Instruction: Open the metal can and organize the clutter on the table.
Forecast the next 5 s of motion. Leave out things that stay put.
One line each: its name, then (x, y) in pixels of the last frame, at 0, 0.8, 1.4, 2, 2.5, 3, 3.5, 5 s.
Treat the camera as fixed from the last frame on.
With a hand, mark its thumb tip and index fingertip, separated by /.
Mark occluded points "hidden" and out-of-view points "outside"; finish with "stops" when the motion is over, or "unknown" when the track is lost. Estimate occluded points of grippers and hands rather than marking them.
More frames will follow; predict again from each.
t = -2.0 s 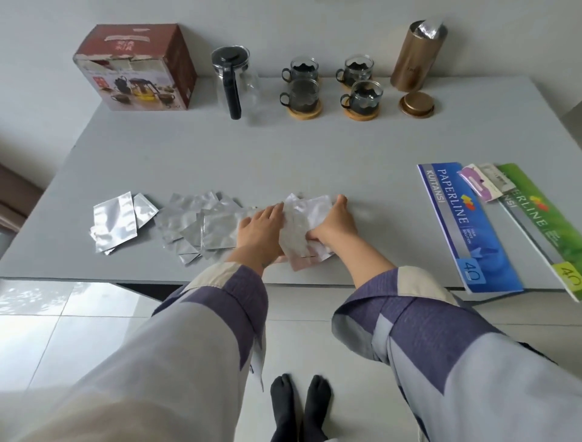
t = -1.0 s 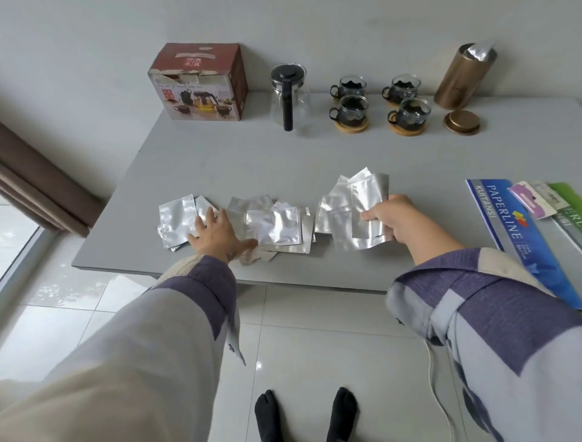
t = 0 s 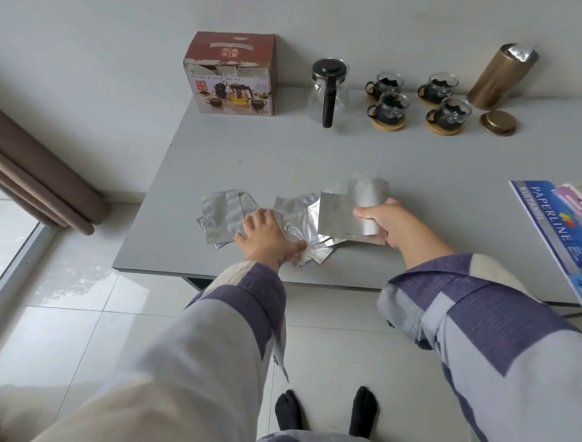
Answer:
bunch of silver foil pouches: (340, 216) (311, 224) (310, 230) (339, 238) (311, 213) (303, 207) (320, 219) outside
single silver foil pouch: hidden hidden hidden (235, 181) (234, 174) (248, 178) (268, 174) hidden
left hand: (305, 242)/(268, 206) (235, 210)/(207, 197) (286, 219)/(262, 219) (295, 218)/(289, 230) (246, 194)/(235, 179) (227, 193)/(235, 187) (250, 190)/(258, 184) outside
right hand: (349, 213)/(363, 207) (324, 231)/(344, 222) (313, 236)/(335, 230) (344, 243)/(360, 233) (319, 218)/(331, 209) (312, 214)/(328, 204) (324, 225)/(338, 216) outside

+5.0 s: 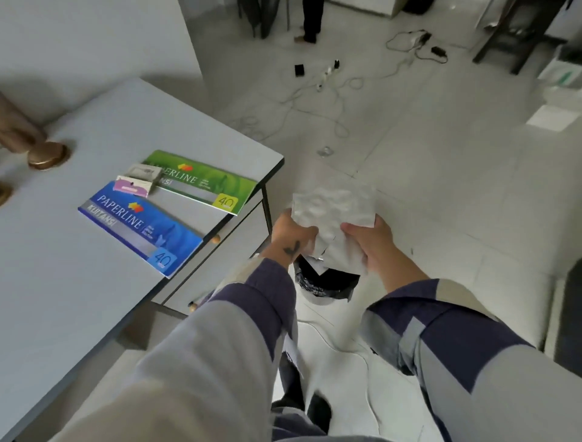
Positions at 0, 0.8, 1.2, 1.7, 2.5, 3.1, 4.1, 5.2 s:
bunch of silver foil pouches: (333, 226) (330, 254) (325, 255) hidden hidden hidden hidden hidden
blue Paperline receipt book: (140, 227) (140, 227) (140, 227) (140, 227) (158, 234) (159, 231) (152, 178) (132, 148)
green Paperline receipt book: (197, 181) (197, 181) (197, 181) (197, 181) (208, 180) (204, 188) (171, 146) (139, 141)
small pink and white packet: (137, 180) (137, 180) (137, 180) (137, 180) (134, 180) (179, 175) (134, 112) (109, 114)
left hand: (317, 228)/(302, 214) (315, 254)/(307, 235) (313, 236)/(310, 222) (236, 194)/(239, 185) (133, 208)/(83, 201) (120, 206)/(85, 193) (84, 138)/(74, 142) (84, 102)/(93, 104)
right hand: (339, 225)/(352, 217) (341, 257)/(346, 246) (338, 240)/(337, 230) (282, 185)/(275, 176) (128, 190)/(142, 166) (168, 181)/(195, 163) (119, 114)/(131, 108) (97, 107)/(120, 105)

